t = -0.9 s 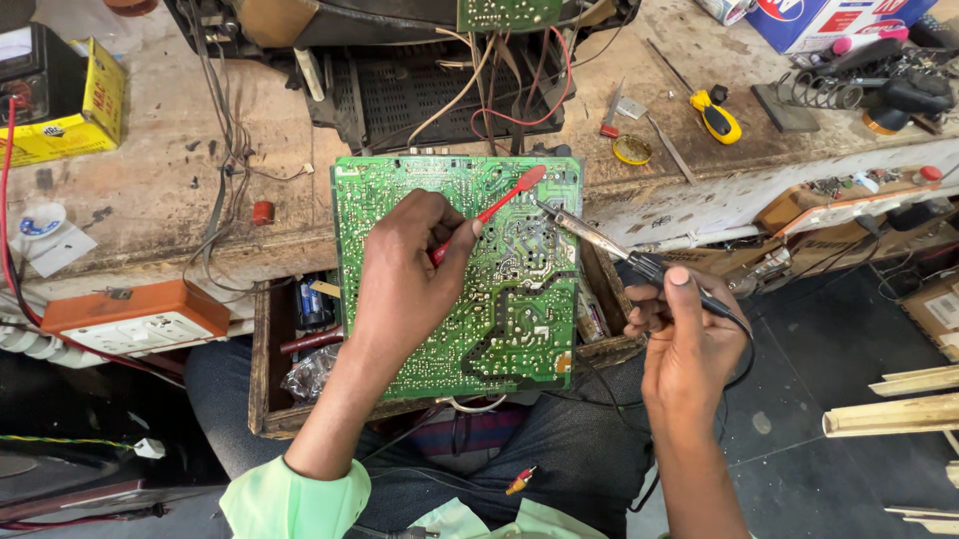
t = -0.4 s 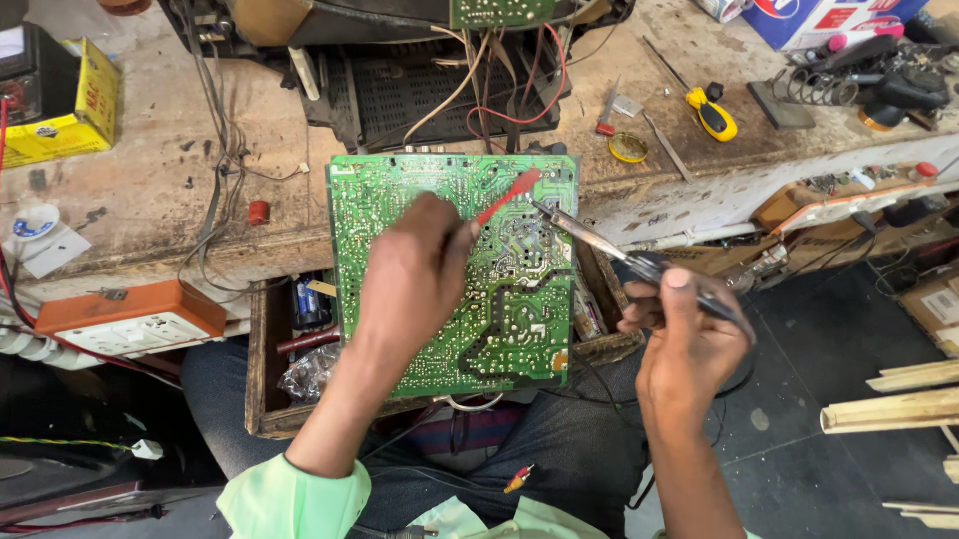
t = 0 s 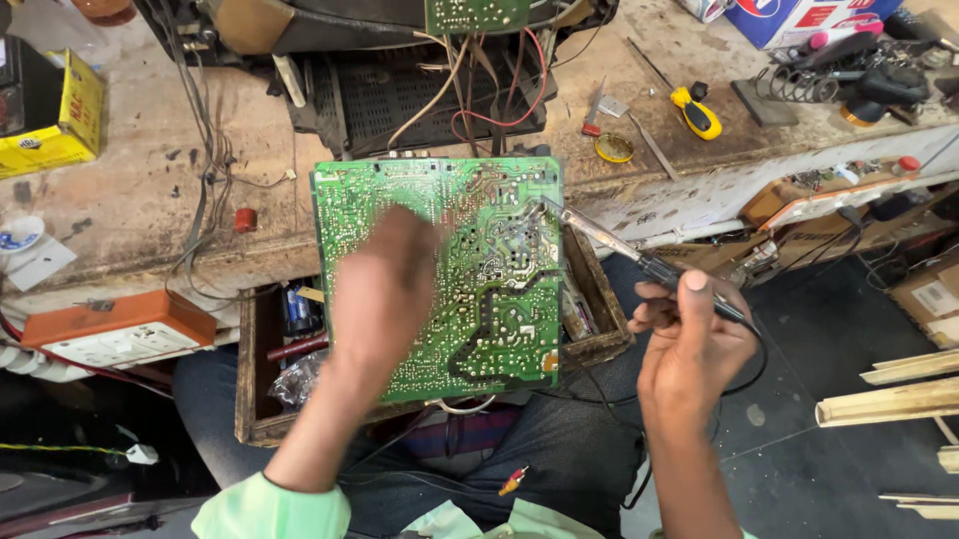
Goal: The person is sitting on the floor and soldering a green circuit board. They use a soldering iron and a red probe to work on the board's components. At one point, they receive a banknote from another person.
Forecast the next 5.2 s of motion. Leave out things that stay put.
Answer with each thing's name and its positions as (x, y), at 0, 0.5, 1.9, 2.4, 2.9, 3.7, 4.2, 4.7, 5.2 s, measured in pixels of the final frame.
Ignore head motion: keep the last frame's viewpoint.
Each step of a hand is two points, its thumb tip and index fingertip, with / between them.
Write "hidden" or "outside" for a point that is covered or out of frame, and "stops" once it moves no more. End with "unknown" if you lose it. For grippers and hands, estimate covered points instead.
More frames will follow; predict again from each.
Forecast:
red toothbrush: (451, 217) (376, 214) (487, 240) (387, 216) (368, 228) (371, 234) (369, 233) (378, 233) (404, 231)
black-handled soldering iron: (650, 265) (601, 274) (673, 274) (647, 269) (637, 259) (628, 264) (625, 263) (621, 265) (592, 287)
left hand: (427, 226)/(420, 236) (365, 229)/(345, 256) (469, 244)/(453, 252) (373, 232)/(358, 250) (356, 249)/(337, 272) (359, 250)/(345, 266) (360, 250)/(345, 261) (369, 248)/(353, 260) (394, 248)/(382, 260)
right hand: (698, 281)/(687, 279) (624, 299)/(636, 275) (704, 297)/(711, 285) (683, 289)/(689, 277) (684, 269)/(671, 276) (667, 276)/(664, 267) (664, 278)/(663, 267) (658, 282)/(659, 271) (610, 314)/(628, 294)

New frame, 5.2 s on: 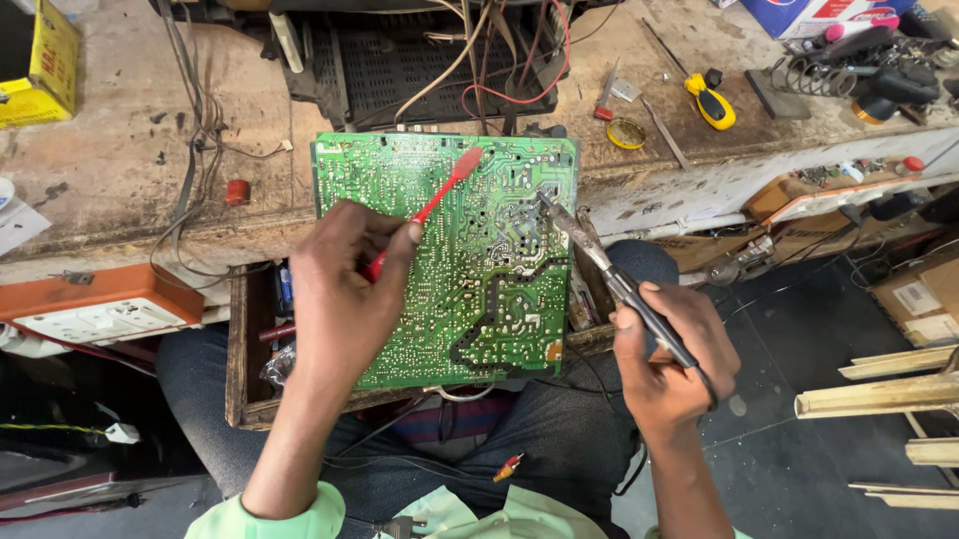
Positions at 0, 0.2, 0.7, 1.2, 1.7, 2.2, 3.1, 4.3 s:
red toothbrush: (424, 211) (485, 214) (515, 207) (512, 209) (512, 227) (458, 201) (482, 208) (530, 211)
black-handled soldering iron: (616, 279) (628, 274) (633, 280) (639, 280) (688, 273) (656, 282) (660, 272) (652, 286)
left hand: (413, 228)/(400, 240) (468, 227)/(452, 237) (498, 220)/(481, 229) (500, 230)/(487, 240) (478, 232)/(470, 237) (441, 220)/(426, 237) (467, 223)/(451, 237) (511, 224)/(493, 233)
right hand: (634, 308)/(654, 288) (643, 304)/(664, 281) (650, 308)/(672, 287) (669, 308)/(691, 285) (715, 301)/(724, 283) (676, 308)/(690, 287) (677, 294)/(693, 271) (662, 308)/(690, 286)

